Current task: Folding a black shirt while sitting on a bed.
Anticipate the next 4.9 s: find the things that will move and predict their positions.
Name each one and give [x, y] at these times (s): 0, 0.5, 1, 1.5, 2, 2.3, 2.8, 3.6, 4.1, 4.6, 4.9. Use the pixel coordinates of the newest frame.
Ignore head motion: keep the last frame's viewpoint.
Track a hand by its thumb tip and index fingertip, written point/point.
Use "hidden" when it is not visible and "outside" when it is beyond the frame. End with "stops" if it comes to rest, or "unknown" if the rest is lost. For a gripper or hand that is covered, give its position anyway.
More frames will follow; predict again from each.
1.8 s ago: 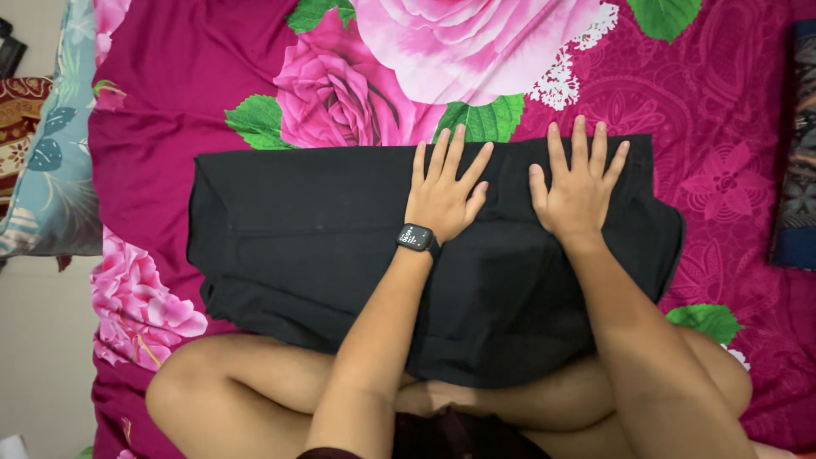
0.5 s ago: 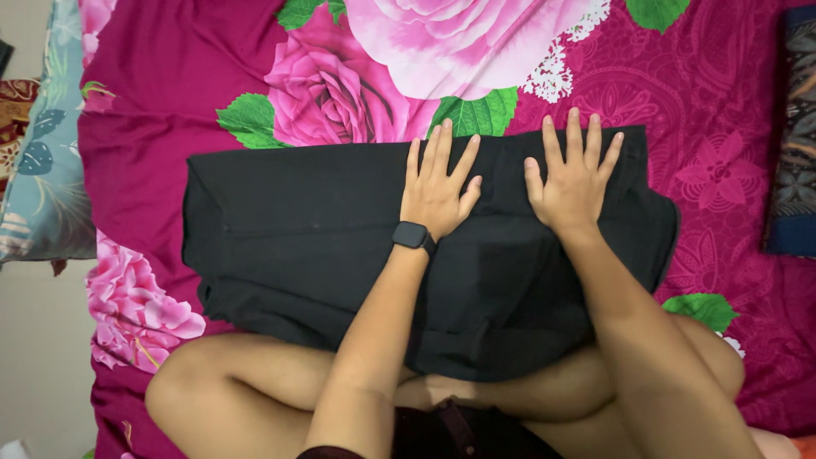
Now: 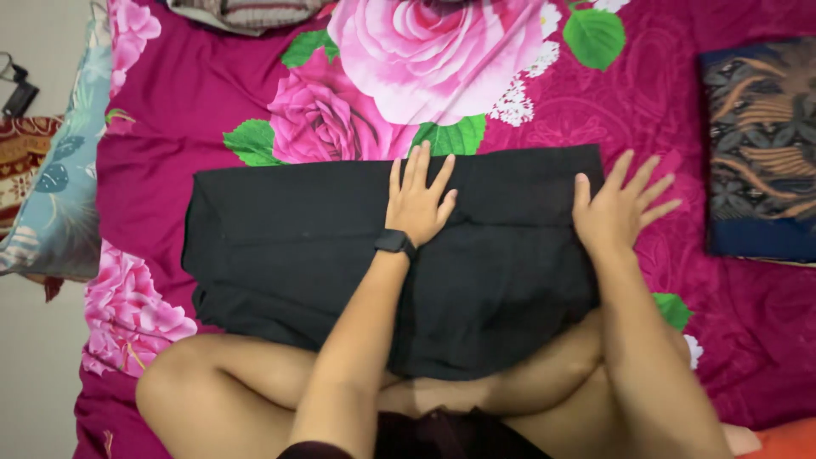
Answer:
black shirt: [411, 255] [411, 255] [411, 255] [411, 255] [411, 255] [422, 252] [420, 170] [397, 190] [419, 183] [430, 176] [424, 177]
left hand: [456, 193]/[453, 155] [473, 181]/[453, 155] [477, 190]/[464, 161] [461, 192]/[472, 157] [292, 178]/[287, 147] [252, 176]/[241, 161] [218, 75]/[207, 64] [213, 222]/[173, 192] [225, 256]/[208, 236] [232, 273]/[214, 256] [226, 272]/[182, 236]
right hand: [580, 178]/[630, 151] [568, 186]/[594, 164] [564, 169]/[598, 142] [503, 178]/[521, 136] [550, 171]/[561, 135] [571, 178]/[592, 149] [617, 71]/[631, 55] [504, 256]/[509, 231] [492, 299]/[502, 264] [497, 303]/[514, 263] [501, 294]/[508, 266]

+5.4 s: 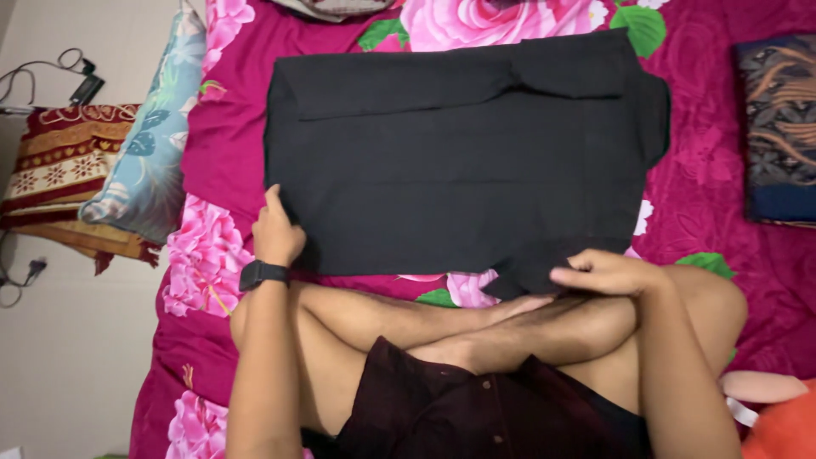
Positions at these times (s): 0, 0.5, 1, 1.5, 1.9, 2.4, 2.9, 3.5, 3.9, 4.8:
left hand: [292, 225]/[271, 185] [348, 203]/[331, 169] [357, 190]/[335, 164] [472, 234]/[463, 200] [334, 198]/[309, 174] [458, 175]/[449, 144] [446, 134]/[438, 106] [325, 159]/[301, 134] [320, 188]/[288, 170] [434, 235]/[405, 201]
right hand: [561, 278]/[563, 292] [519, 232]/[528, 222] [576, 174]/[591, 139] [472, 235]/[473, 197] [581, 195]/[600, 164] [463, 186]/[469, 152] [485, 130]/[490, 107] [590, 143]/[607, 118] [591, 183]/[613, 151] [492, 234]/[516, 194]

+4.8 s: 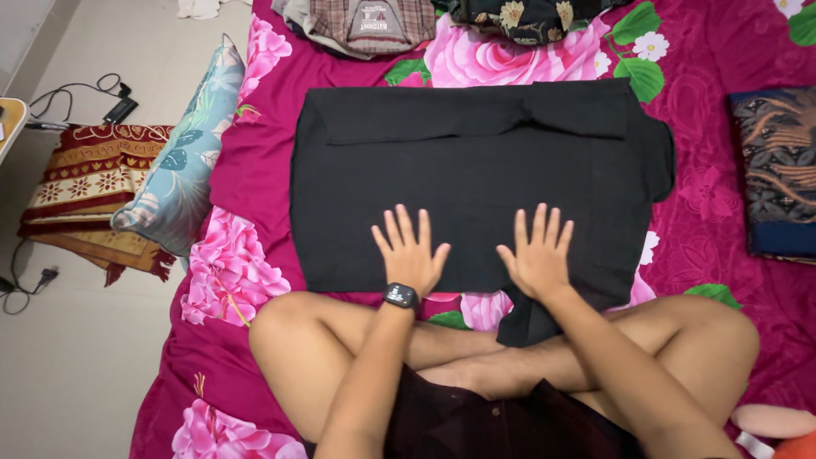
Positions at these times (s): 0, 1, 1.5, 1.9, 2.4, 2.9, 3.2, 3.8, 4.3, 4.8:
left hand: [446, 244]/[421, 210] [371, 244]/[350, 198] [476, 274]/[448, 269] [432, 280]/[411, 266] [351, 276]/[330, 277] [420, 249]/[413, 213] [470, 254]/[472, 220] [341, 269]/[328, 195] stops
right hand: [500, 248]/[523, 211] [598, 247]/[607, 216] [470, 274]/[489, 275] [481, 284]/[502, 286] [481, 285]/[502, 286] [481, 284]/[500, 284] [479, 283]/[499, 284] [477, 285]/[496, 286] [507, 258]/[507, 197] [589, 255]/[616, 195]

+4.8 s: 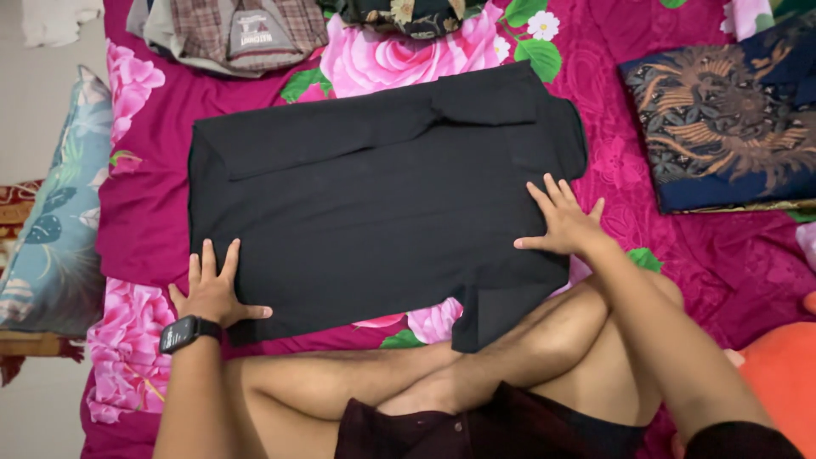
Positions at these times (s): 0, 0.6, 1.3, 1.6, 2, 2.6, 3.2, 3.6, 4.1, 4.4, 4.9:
black shirt: [389, 207] [389, 207] [389, 207] [389, 207] [389, 207] [428, 165] [418, 159] [411, 164] [404, 165] stops
left hand: [270, 317]/[235, 240] [268, 315]/[235, 238] [268, 318]/[234, 240] [266, 318]/[232, 240] [268, 317]/[233, 242] [506, 141]/[502, 135] [559, 109]/[542, 122] [536, 107]/[533, 110] [530, 101]/[524, 114] [538, 98]/[527, 113] [528, 98]/[519, 103]
right hand: [516, 249]/[530, 185] [533, 267]/[546, 221] [535, 249]/[553, 242] [532, 247]/[548, 215] [578, 179]/[588, 169] [558, 144]/[572, 132] [546, 150]/[560, 134] [552, 142]/[553, 149] [542, 150]/[551, 150] [539, 154]/[549, 154] [551, 145]/[553, 147]

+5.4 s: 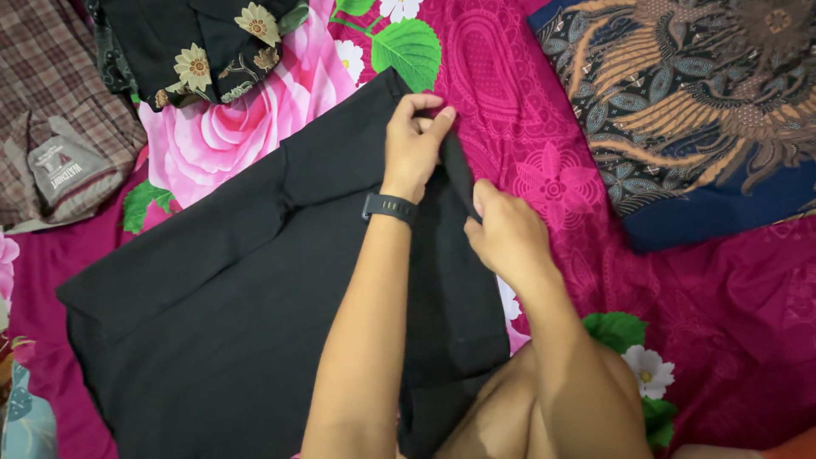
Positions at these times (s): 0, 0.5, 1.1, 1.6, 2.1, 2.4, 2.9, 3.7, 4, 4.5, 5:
left hand: [452, 109]/[445, 106] [432, 113]/[434, 106] [441, 112]/[436, 112] [431, 112]/[427, 105] [431, 103]/[430, 105] [452, 130]/[421, 113] [443, 135]/[423, 104] [445, 106]/[421, 120] [446, 100]/[428, 115] [435, 109]/[431, 99] [451, 144]/[457, 128]
right hand: [468, 221]/[481, 204] [446, 213]/[474, 218] [457, 199]/[474, 181] [468, 205]/[470, 184] [465, 207]/[468, 189] [466, 207]/[468, 188] [468, 208]/[470, 191] [466, 211]/[470, 193] [467, 210]/[472, 193] [464, 207]/[471, 190] [478, 206]/[483, 186]

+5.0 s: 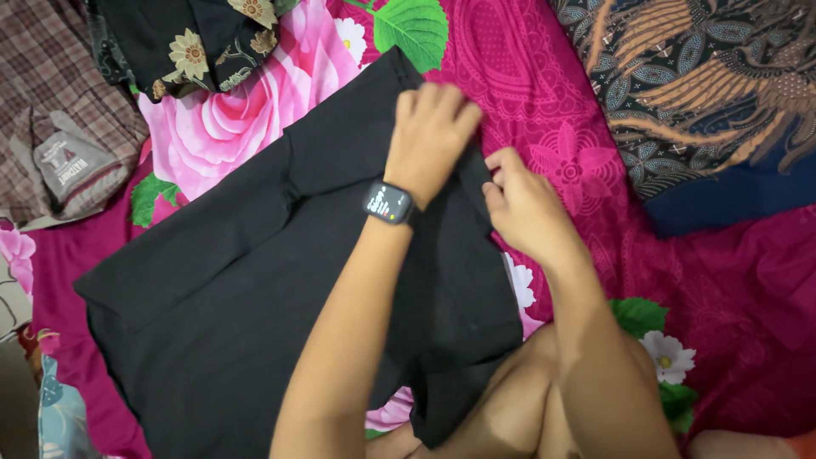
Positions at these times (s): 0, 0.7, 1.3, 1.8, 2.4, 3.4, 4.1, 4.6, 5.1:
black shirt: [298, 287] [298, 277] [304, 285] [311, 279] [307, 274] [321, 268] [319, 295] [327, 294] [327, 291]
left hand: [458, 120]/[464, 102] [479, 221]/[493, 162] [480, 199]/[495, 151] [499, 214]/[500, 151] [496, 197]/[484, 141] [511, 132]/[485, 77] [236, 404]/[205, 404] [259, 400]/[213, 390] [266, 390]/[216, 379]
right hand: [486, 186]/[492, 165] [491, 225]/[500, 193] [487, 214]/[503, 204] [500, 229]/[515, 218] [504, 211]/[523, 212] [520, 205]/[536, 204] [497, 294]/[506, 294] [454, 447]/[454, 402] [459, 436]/[467, 418]

